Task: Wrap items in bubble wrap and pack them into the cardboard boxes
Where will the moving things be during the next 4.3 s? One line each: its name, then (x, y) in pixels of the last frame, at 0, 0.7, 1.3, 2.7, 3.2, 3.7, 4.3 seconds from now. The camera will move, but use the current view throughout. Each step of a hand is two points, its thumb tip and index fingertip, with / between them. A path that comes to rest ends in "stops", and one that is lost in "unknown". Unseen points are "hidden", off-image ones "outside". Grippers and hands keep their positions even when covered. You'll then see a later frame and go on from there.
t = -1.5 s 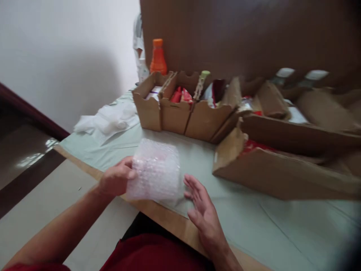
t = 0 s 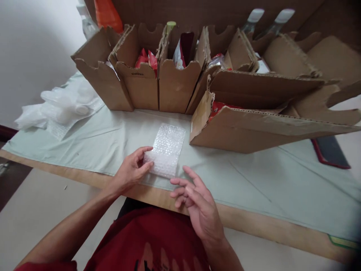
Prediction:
cardboard box with red snack packets: (265, 117) (265, 117) (265, 117) (265, 117) (265, 117) (278, 122) (262, 124)
bubble wrap sheet: (166, 151) (166, 149) (168, 154) (166, 193) (222, 205) (268, 127) (220, 135)
left hand: (151, 162)/(152, 150) (152, 171)/(158, 162) (154, 163)/(158, 157) (174, 186)/(166, 156) (214, 136)/(238, 97) (216, 129)/(233, 129) (215, 128)/(235, 128)
right hand: (185, 183)/(181, 168) (167, 172)/(160, 167) (171, 174)/(166, 169) (178, 185)/(176, 167) (258, 191)/(255, 190) (300, 97)/(299, 94) (245, 116)/(245, 119)

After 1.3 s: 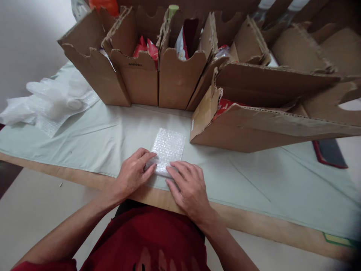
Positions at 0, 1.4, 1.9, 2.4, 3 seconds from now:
cardboard box with red snack packets: (268, 113) (268, 113) (268, 113) (287, 123) (270, 125)
bubble wrap sheet: (167, 152) (165, 191) (221, 204) (272, 126) (220, 133)
left hand: (153, 163)/(157, 156) (175, 188)/(166, 156) (221, 138)/(255, 94) (222, 129)/(242, 130) (221, 128)/(243, 128)
right hand: (171, 175)/(166, 169) (179, 188)/(177, 167) (265, 197)/(261, 195) (323, 95)/(321, 92) (252, 114)/(252, 118)

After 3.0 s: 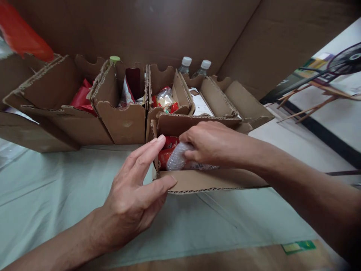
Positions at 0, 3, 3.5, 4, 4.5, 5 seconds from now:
cardboard box with red snack packets: (206, 162) (255, 231) (262, 234) (301, 189) (290, 177) (280, 143)
bubble wrap sheet: (182, 157) (229, 225) stops
left hand: (160, 181)/(177, 182) outside (213, 262)/(218, 222) (238, 216)/(247, 188) (234, 228)/(247, 200) (237, 237)/(249, 233)

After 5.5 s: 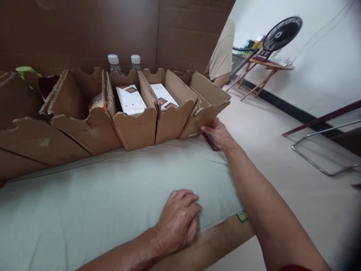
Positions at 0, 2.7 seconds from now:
cardboard box with red snack packets: (204, 105) (175, 102)
cardboard box with a white carton: (171, 105) (81, 155)
left hand: (193, 218)/(203, 213) (54, 202)/(37, 187)
right hand: (201, 128)/(201, 115) (142, 146)/(138, 139)

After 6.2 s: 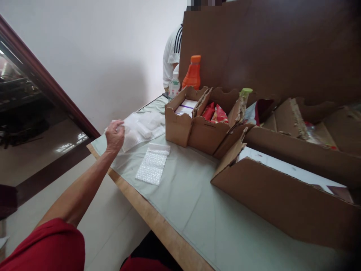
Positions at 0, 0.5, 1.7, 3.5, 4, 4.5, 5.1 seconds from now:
bubble wrap sheet with a curled end: (153, 164) (153, 164) (153, 164) (151, 162) (145, 140) (155, 140) (155, 140)
long bubble wrap strip: (127, 138) (199, 201) outside hidden (273, 263) (258, 256) (252, 254)
left hand: (124, 127)/(125, 125) (188, 190)/(187, 188) (225, 248)/(222, 244) (153, 152)/(153, 143) (137, 125)/(141, 126) (165, 125)/(161, 114) (219, 253)/(235, 240)

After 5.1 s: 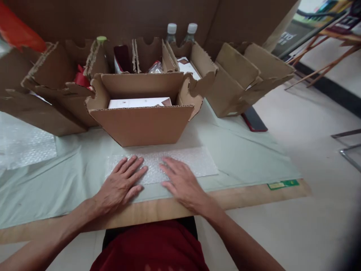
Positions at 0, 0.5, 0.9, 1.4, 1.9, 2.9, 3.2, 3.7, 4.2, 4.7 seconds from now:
long bubble wrap strip: (162, 166) (160, 166) (167, 172) (116, 188) (108, 188) (104, 169) (102, 174) (102, 170) (103, 171) (104, 174)
left hand: (142, 184)/(148, 167) (109, 170)/(107, 166) (108, 171)/(105, 172) (90, 132)/(96, 121) (60, 226)/(81, 206) (87, 217)/(79, 198) (83, 223)/(89, 210) (84, 209)/(86, 197) (84, 201)/(85, 192) (86, 205)/(86, 193)
right hand: (162, 180)/(157, 165) (206, 155)/(206, 146) (205, 164)/(208, 165) (122, 242)/(111, 218) (109, 249)/(108, 232) (116, 210)/(107, 210) (110, 207)/(103, 211) (111, 211)/(102, 206) (109, 194)/(107, 188) (106, 196)/(103, 191)

